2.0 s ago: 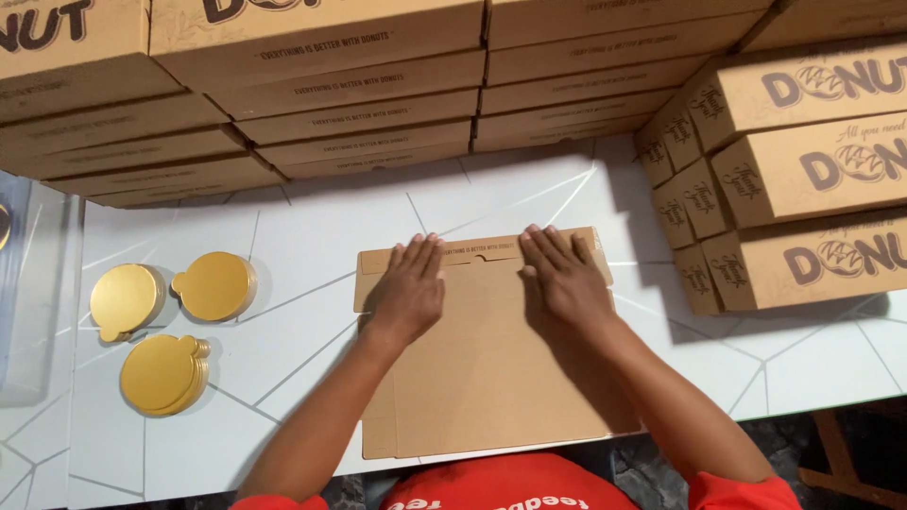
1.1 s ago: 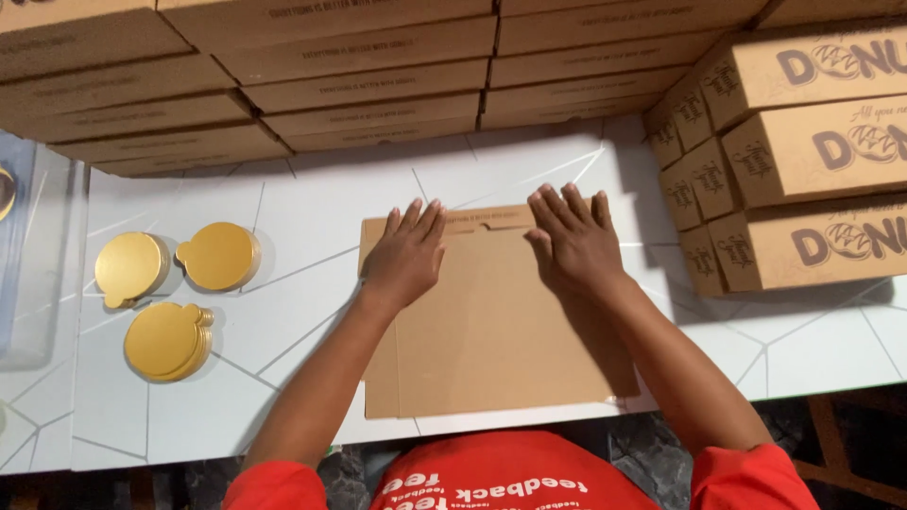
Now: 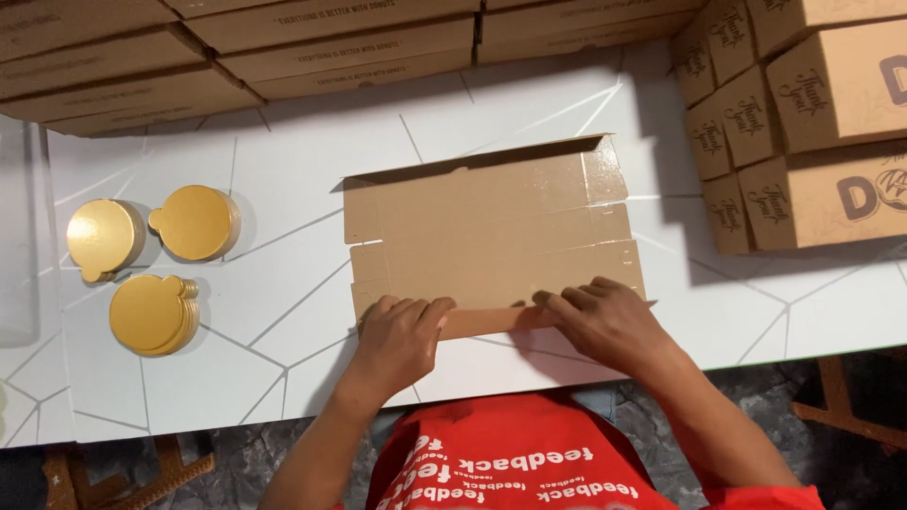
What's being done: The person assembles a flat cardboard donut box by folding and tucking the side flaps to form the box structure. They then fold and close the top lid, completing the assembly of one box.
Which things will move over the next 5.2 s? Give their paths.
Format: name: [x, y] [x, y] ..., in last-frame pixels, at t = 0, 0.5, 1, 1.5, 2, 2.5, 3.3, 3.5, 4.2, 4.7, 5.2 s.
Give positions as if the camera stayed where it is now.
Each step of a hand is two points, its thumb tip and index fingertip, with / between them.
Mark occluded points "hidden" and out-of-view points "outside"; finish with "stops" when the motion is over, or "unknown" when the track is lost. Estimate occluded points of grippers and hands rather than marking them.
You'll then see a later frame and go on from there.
flat cardboard donut box: [492, 241] [493, 237] [494, 235] [489, 234] [477, 194] [491, 223] stops
left hand: [434, 317]/[447, 310] [494, 330]/[491, 294] [492, 345]/[489, 304] [438, 325]/[447, 305] [426, 253]/[419, 253] [434, 245]/[424, 237] [485, 256]/[482, 207] [481, 266]/[470, 211] [487, 263]/[477, 211] [450, 271]/[435, 217] [447, 267]/[442, 215]
right hand: [552, 311]/[541, 298] [491, 367]/[495, 309] [494, 364]/[501, 302] [565, 309]/[556, 290] [588, 252]/[591, 233] [606, 257]/[582, 238] [493, 254]/[498, 209] [505, 255]/[512, 202] [511, 249]/[516, 201] [538, 248]/[552, 195] [546, 246]/[555, 196]

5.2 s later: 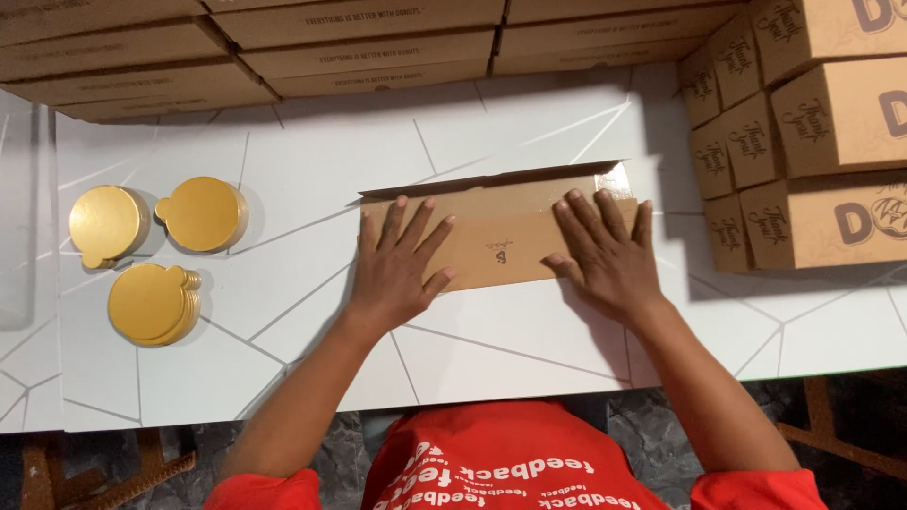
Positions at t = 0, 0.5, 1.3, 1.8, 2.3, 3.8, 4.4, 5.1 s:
flat cardboard donut box: [499, 231] [499, 230] [499, 230] [496, 232] [498, 230] [503, 260] [502, 290] [501, 287]
left hand: [452, 272]/[449, 220] [486, 258]/[490, 219] [510, 255]/[499, 193] [444, 260]/[421, 199] [465, 280]/[451, 200] [437, 203]/[426, 179] [456, 298]/[485, 264] [477, 304]/[485, 267]
right hand: [550, 256]/[560, 208] [520, 258]/[520, 214] [508, 241]/[513, 188] [556, 254]/[574, 182] [534, 274]/[538, 189] [544, 338]/[544, 310] [541, 340]/[547, 312] [482, 313]/[493, 245]

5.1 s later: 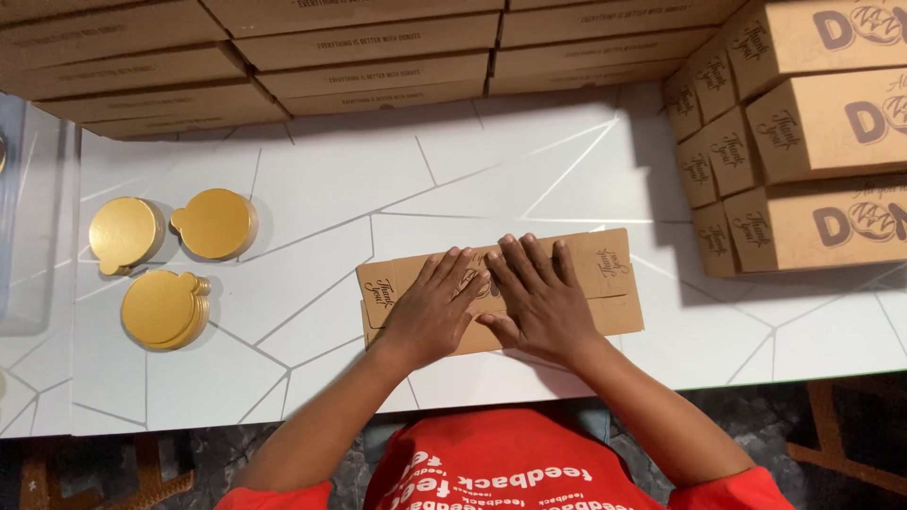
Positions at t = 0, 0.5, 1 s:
left hand: [476, 309]/[483, 275] [465, 299]/[460, 252] [434, 291]/[429, 248]
right hand: [480, 318]/[491, 253] [503, 313]/[513, 250] [537, 316]/[557, 246]

